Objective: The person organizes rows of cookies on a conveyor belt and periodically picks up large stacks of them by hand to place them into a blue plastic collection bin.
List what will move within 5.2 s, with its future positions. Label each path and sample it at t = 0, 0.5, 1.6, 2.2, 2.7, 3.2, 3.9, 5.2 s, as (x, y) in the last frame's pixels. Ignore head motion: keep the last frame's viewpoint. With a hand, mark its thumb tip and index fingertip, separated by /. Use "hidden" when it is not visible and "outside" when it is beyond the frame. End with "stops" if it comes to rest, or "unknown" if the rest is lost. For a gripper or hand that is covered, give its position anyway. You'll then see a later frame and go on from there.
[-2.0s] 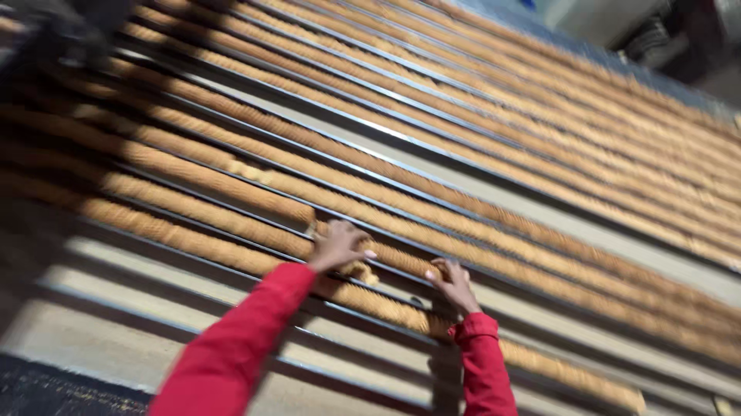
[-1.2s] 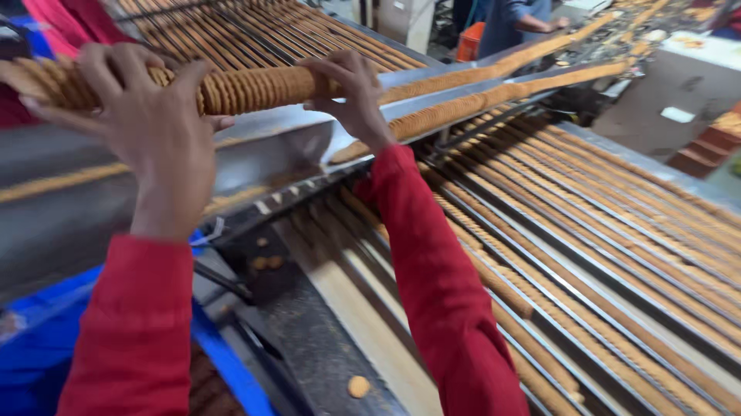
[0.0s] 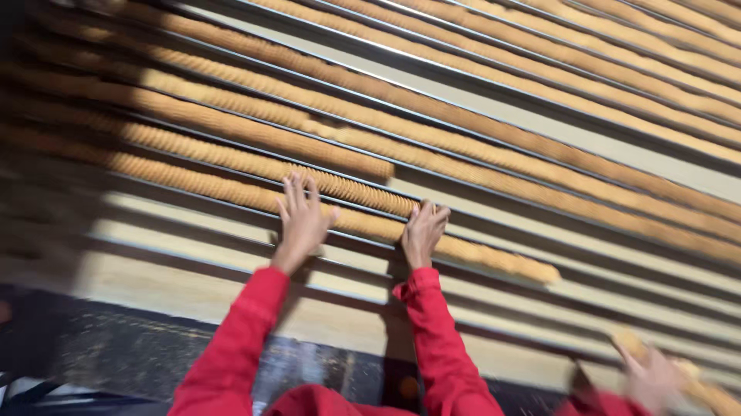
stack of round cookies: (357, 193) (386, 206) outside outside hidden hidden hidden hidden
stack of round cookies: (330, 156) (330, 156) (330, 156) (330, 156) (330, 156) (330, 156) (392, 167) outside
left hand: (335, 211)/(307, 180) (328, 189)/(324, 176) outside (203, 384)/(189, 358) (286, 331)/(287, 300) (351, 332)/(353, 302) (345, 165)/(342, 144) unknown
right hand: (412, 208)/(422, 202) (447, 208)/(451, 204) outside (294, 284)/(292, 272) (381, 317)/(382, 305) (421, 197)/(435, 186) (421, 201)/(436, 168) outside

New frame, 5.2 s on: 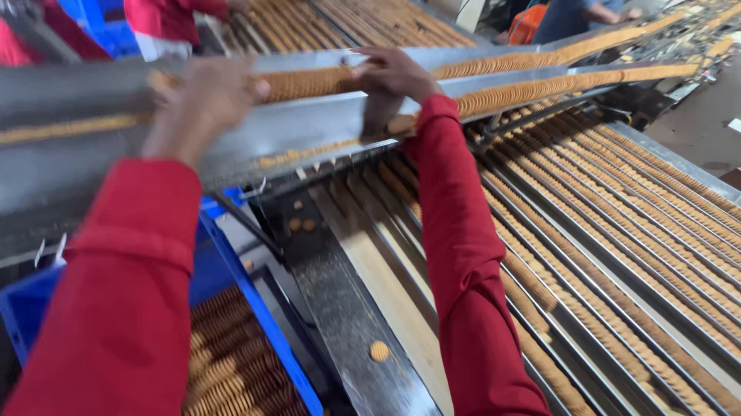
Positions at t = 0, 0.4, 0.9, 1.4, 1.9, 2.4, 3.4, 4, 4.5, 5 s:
stack of round cookies: (538, 371) (538, 371) (538, 371) (591, 402) (585, 413) (545, 316) hidden hidden hidden hidden
stack of round cookies: hidden hidden (736, 324) (736, 324) (736, 324) (736, 324) (736, 324) (726, 323) (733, 382) (600, 230)
left hand: (268, 80)/(259, 52) (446, 309)/(467, 280) outside/(574, 392) (561, 349)/(554, 329) (571, 398)/(573, 374) (515, 316)/(536, 302) outside (541, 294)/(525, 287) (575, 385)/(574, 362) (508, 226)/(503, 212)
right hand: (369, 64)/(370, 44) (521, 285)/(528, 269) outside outside outside (598, 367)/(634, 353) outside outside/(629, 411) outside (552, 251)/(588, 226)

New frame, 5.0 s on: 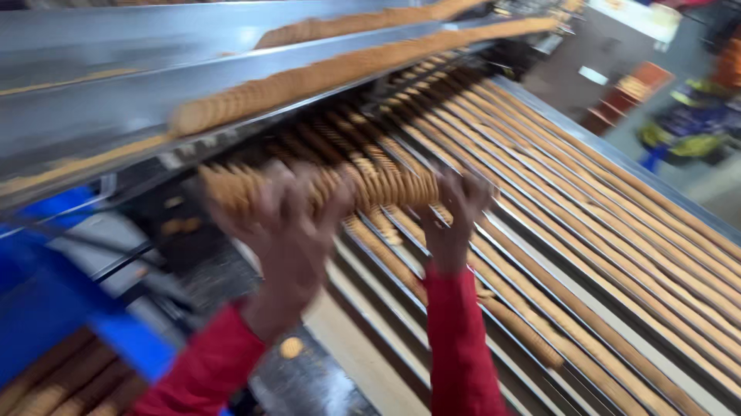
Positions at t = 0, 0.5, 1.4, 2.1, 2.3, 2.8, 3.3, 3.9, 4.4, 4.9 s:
stack of round cookies: (347, 188) (219, 118) hidden hidden hidden hidden hidden hidden hidden hidden
stack of round cookies: (502, 299) (502, 299) (502, 299) (541, 331) (525, 314) (519, 316) (537, 332) (543, 324) (109, 115) hidden
left hand: (342, 193)/(329, 179) (167, 162)/(154, 119) (479, 301)/(482, 284) (491, 309)/(485, 279) (494, 291)/(472, 262) (490, 284)/(483, 269) (510, 325)/(505, 303) (514, 324)/(520, 296) (59, 177)/outside (305, 313)/(309, 271)
right hand: (409, 208)/(432, 176) (345, 85)/(342, 76) (524, 325)/(526, 316) (617, 383)/(635, 396) (569, 367)/(601, 371) (568, 363)/(594, 350) (559, 372)/(578, 365) (582, 377)/(603, 358) (253, 114)/(250, 70) (402, 253)/(409, 243)

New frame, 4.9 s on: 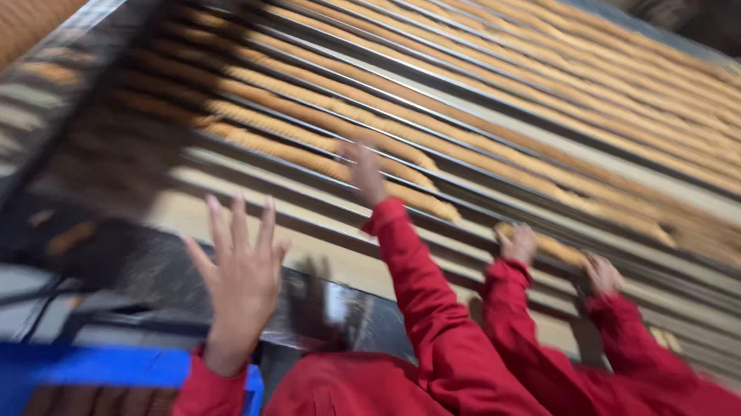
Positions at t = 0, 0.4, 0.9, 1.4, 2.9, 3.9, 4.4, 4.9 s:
stack of round cookies: (399, 193) (399, 193) (405, 187) (393, 202) (132, 67) hidden hidden hidden
stack of round cookies: hidden (429, 165) (429, 165) (429, 165) (429, 165) (472, 203) (423, 194) (445, 210)
left hand: (281, 248)/(265, 208) (381, 304)/(375, 277) (369, 171)/(358, 166) (376, 205)/(373, 189) (237, 269)/(236, 243) (451, 209)/(435, 181) (401, 184)/(394, 168) (426, 210)/(423, 189)
right hand: (346, 156)/(349, 144) (467, 226)/(481, 222) (452, 213)/(461, 202) (406, 221)/(420, 207) outside (510, 222)/(515, 218) (453, 208)/(463, 194) (451, 222)/(465, 204)

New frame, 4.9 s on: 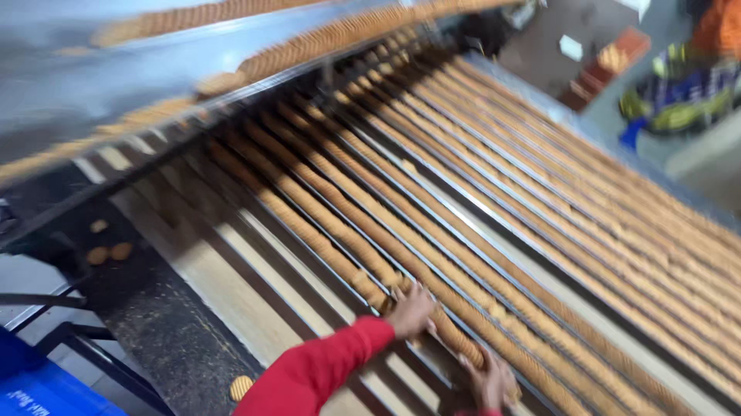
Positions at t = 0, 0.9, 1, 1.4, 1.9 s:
stack of round cookies: (454, 337) (38, 153) hidden hidden hidden
stack of round cookies: hidden hidden hidden (449, 299) (469, 299)
left hand: (433, 327)/(439, 304) (147, 261)/(117, 187) (262, 326)/(262, 268) outside (432, 276)/(412, 248)
right hand: (455, 354)/(477, 340) (388, 168)/(386, 155) (417, 253)/(418, 244) outside outside

